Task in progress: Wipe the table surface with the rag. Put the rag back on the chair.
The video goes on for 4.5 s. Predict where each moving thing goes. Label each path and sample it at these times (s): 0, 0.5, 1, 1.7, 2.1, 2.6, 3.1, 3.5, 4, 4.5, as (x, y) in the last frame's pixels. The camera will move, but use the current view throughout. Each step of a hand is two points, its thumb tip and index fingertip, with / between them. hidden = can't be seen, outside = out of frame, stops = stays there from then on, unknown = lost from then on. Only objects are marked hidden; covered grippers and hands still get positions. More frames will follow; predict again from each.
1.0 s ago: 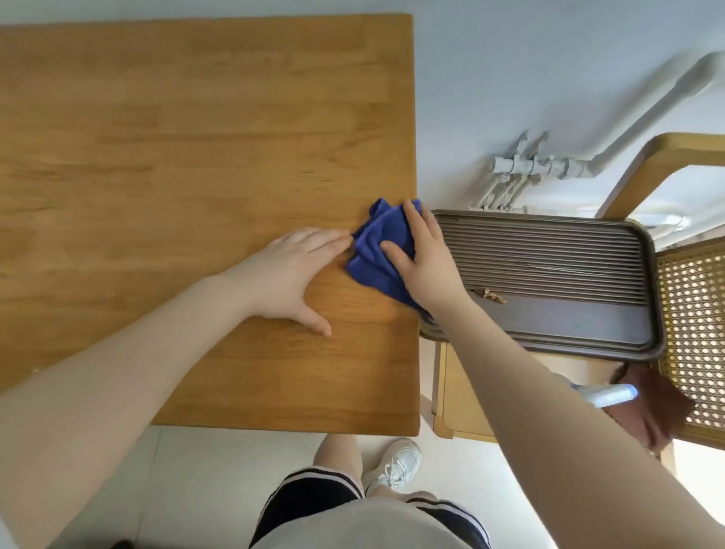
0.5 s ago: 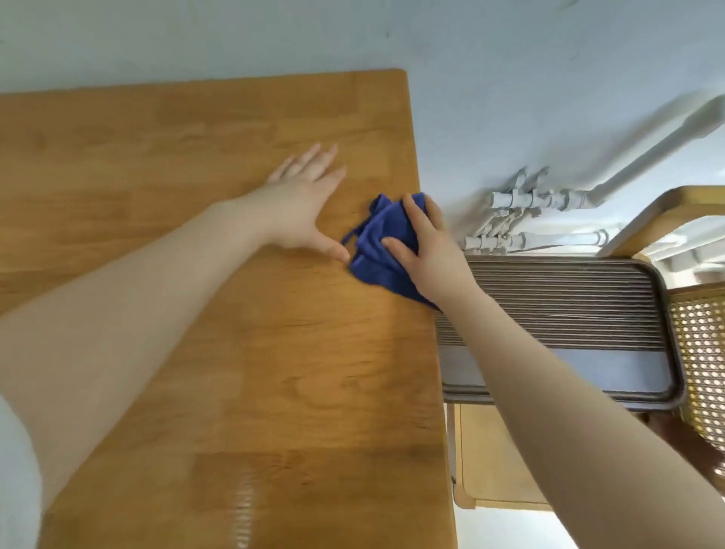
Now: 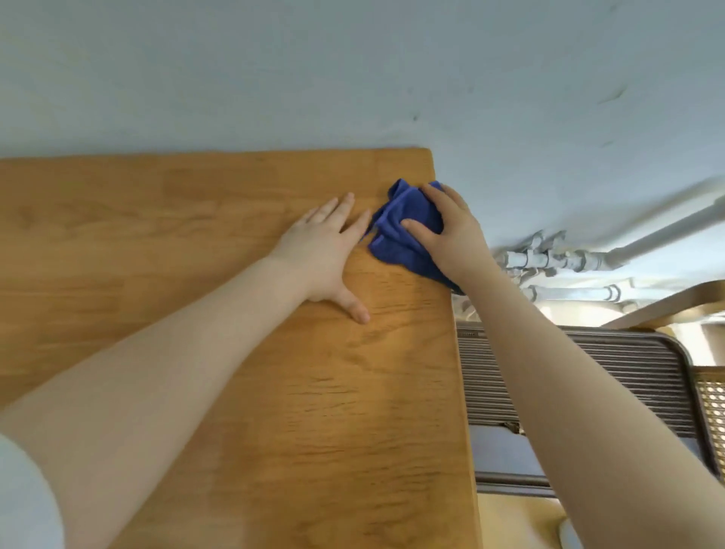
blue rag: (406, 231) (406, 283) (422, 426) outside outside hidden hidden hidden outside outside
left hand: (370, 322)/(370, 201) (369, 319)/(370, 197) (390, 415)/(369, 324) outside/(371, 523) outside unknown
right hand: (407, 219)/(422, 181) (399, 277)/(411, 230) (419, 423)/(432, 354) outside outside unknown

